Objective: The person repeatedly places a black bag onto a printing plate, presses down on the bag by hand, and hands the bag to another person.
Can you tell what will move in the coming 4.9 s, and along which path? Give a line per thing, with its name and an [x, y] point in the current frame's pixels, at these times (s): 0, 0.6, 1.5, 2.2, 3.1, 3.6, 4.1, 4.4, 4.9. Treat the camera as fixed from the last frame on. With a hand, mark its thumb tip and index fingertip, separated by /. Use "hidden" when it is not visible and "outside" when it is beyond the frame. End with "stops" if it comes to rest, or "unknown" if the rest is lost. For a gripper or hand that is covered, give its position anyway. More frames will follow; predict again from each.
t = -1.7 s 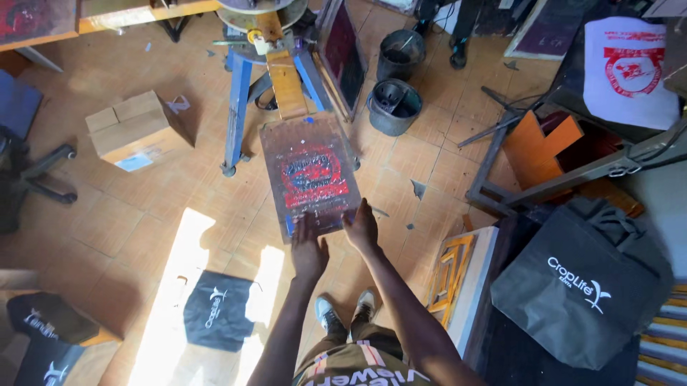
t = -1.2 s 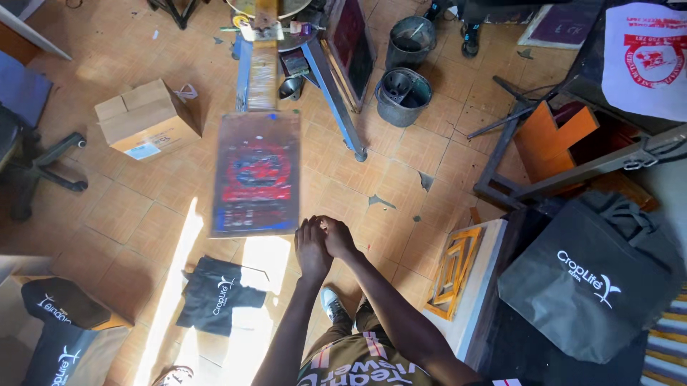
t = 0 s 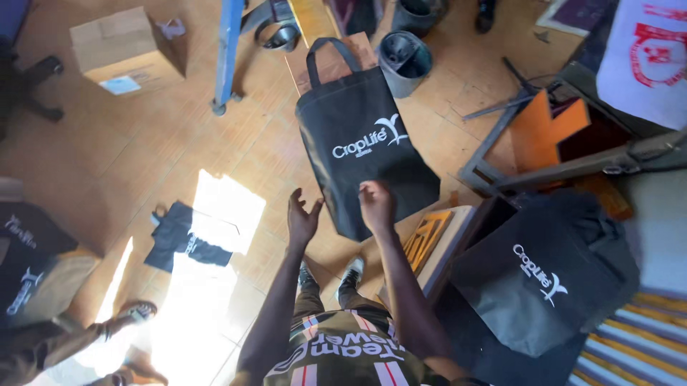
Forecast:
black CropLife tote bag: [365, 150] [290, 173] [280, 224] outside outside outside outside hidden hidden
left hand: [322, 198]/[300, 189] [254, 195]/[240, 193] [242, 232]/[238, 225] outside outside outside outside [177, 299]/[184, 294] [278, 225]/[285, 222]
right hand: [362, 190]/[360, 186] [346, 179]/[344, 185] [345, 215]/[347, 205] [213, 298]/[204, 285] outside outside [125, 359]/[126, 357] [199, 273]/[200, 273] [300, 205]/[298, 206]

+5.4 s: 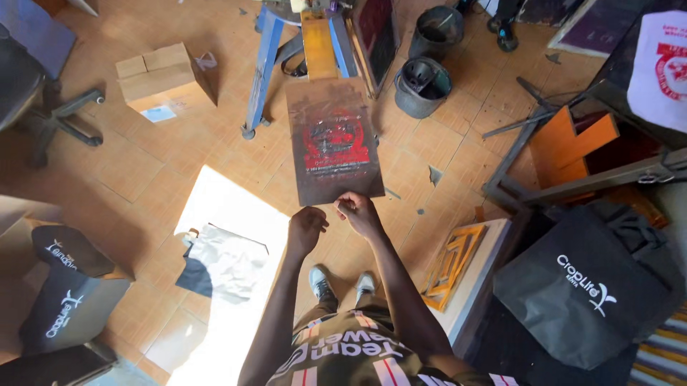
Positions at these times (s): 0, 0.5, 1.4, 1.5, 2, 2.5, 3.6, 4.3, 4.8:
red-stained printing plate: [334, 142] [332, 142] [327, 140] [327, 140] [325, 141] [327, 142] [332, 140] [330, 143] [320, 145]
left hand: [319, 219]/[325, 216] [322, 206]/[325, 203] [324, 200]/[320, 191] [323, 200]/[318, 191] [320, 202]/[313, 192] [319, 201]/[288, 186] [338, 191]/[312, 171] [335, 208]/[319, 187] [345, 213]/[345, 195]
right hand: [336, 204]/[334, 203] [337, 205]/[336, 205] [361, 194]/[366, 182] [360, 195]/[366, 182] [348, 200]/[361, 178] [346, 199]/[365, 180] [342, 182]/[362, 160] [350, 193]/[368, 171] [344, 198]/[363, 177]

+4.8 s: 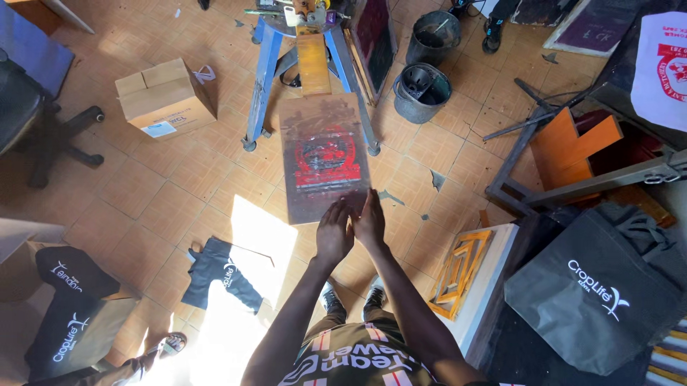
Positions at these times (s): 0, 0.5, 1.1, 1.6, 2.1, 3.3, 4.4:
black CropLife tote bag: hidden [550, 31] [550, 31] [550, 31] [378, 182] [398, 194] [263, 332]
red-stained printing plate: [325, 159] [197, 149] [197, 149] hidden hidden hidden hidden
left hand: [352, 225]/[352, 207] [338, 230]/[342, 215] [388, 235]/[386, 222] [358, 221]/[327, 218] [342, 215]/[323, 212] [341, 230]/[338, 223] [229, 373]/[224, 369]
right hand: [351, 210]/[369, 188] [335, 219]/[333, 214] [383, 228]/[380, 222] [428, 195]/[427, 191] [432, 168]/[428, 181] [444, 198]/[442, 196] [319, 273]/[315, 268]

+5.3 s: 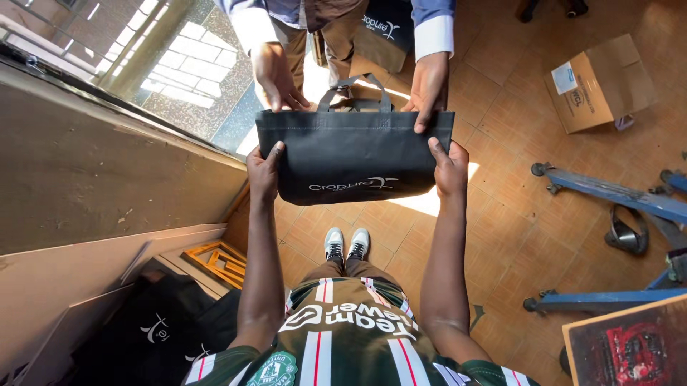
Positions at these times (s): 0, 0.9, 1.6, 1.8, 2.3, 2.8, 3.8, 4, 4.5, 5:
black CropLife tote bag: [355, 154] [293, 59] hidden hidden hidden hidden hidden hidden hidden hidden
red-stained printing plate: [633, 348] [633, 348] [633, 348] [633, 348] [635, 342] [631, 339] [640, 346] [653, 356] stops
left hand: [283, 139]/[282, 146] [373, 221]/[373, 217] [536, 351]/[539, 347] [560, 367]/[562, 360] [580, 363]/[605, 344] [608, 370]/[628, 329] [593, 369]/[608, 330] [594, 370]/[611, 333] [589, 367]/[612, 334] [570, 352]/[598, 328]
right hand: [431, 134]/[427, 137] [449, 235]/[447, 238] [563, 379]/[561, 377] outside outside [560, 376]/outside [584, 376]/outside [601, 382]/outside [593, 381]/outside [584, 384]/outside

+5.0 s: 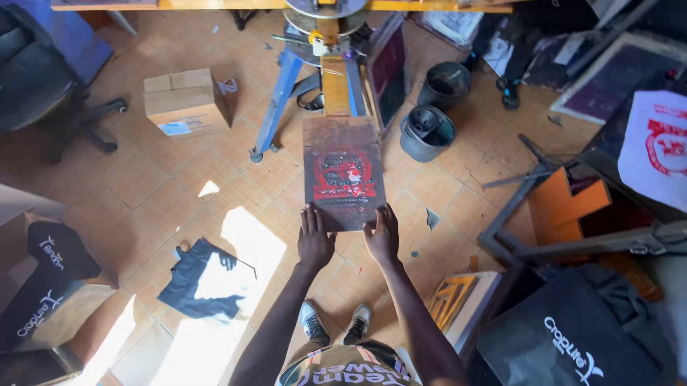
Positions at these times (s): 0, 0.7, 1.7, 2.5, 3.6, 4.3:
black CropLife tote bag: hidden hidden [533, 104] [533, 104] [343, 250] [337, 256]
red-stained printing plate: [343, 174] [346, 174] [213, 153] hidden hidden hidden
left hand: [337, 235]/[316, 210] [326, 242]/[320, 220] [340, 248]/[340, 244] [386, 247]/[371, 235] [293, 251]/[295, 248] [284, 271]/[283, 264]
right hand: [365, 226]/[375, 210] [364, 224]/[384, 206] [339, 239]/[330, 237] [416, 237]/[413, 232] [400, 253]/[402, 251] [393, 265]/[394, 257]

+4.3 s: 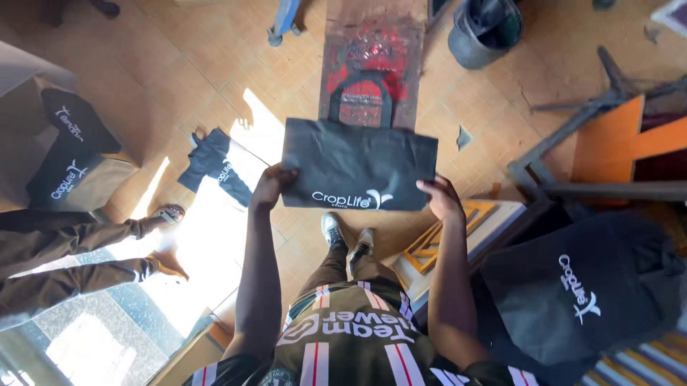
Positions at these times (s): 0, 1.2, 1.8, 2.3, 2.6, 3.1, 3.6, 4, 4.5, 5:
black CropLife tote bag: [360, 165] outside outside outside outside hidden hidden hidden hidden hidden
red-stained printing plate: [371, 64] [371, 64] [371, 64] [371, 64] [371, 64] [371, 64] [371, 64] [360, 70] [333, 53] [225, 6]
left hand: [299, 174]/[298, 166] [87, 376]/[91, 372] outside [66, 369]/[73, 365] [102, 295]/[102, 289] [235, 218]/[237, 211] [339, 171]/[344, 162] [325, 158]/[320, 135] [324, 169]/[319, 140] [337, 180]/[346, 169]
right hand: [416, 184]/[419, 176] [135, 246]/[139, 247] [33, 270]/[39, 270] [95, 270]/[90, 272] [123, 267]/[118, 266] [249, 192]/[245, 185] [370, 154]/[367, 145] [374, 148]/[387, 134] [359, 151]/[380, 135] [341, 150]/[337, 153]

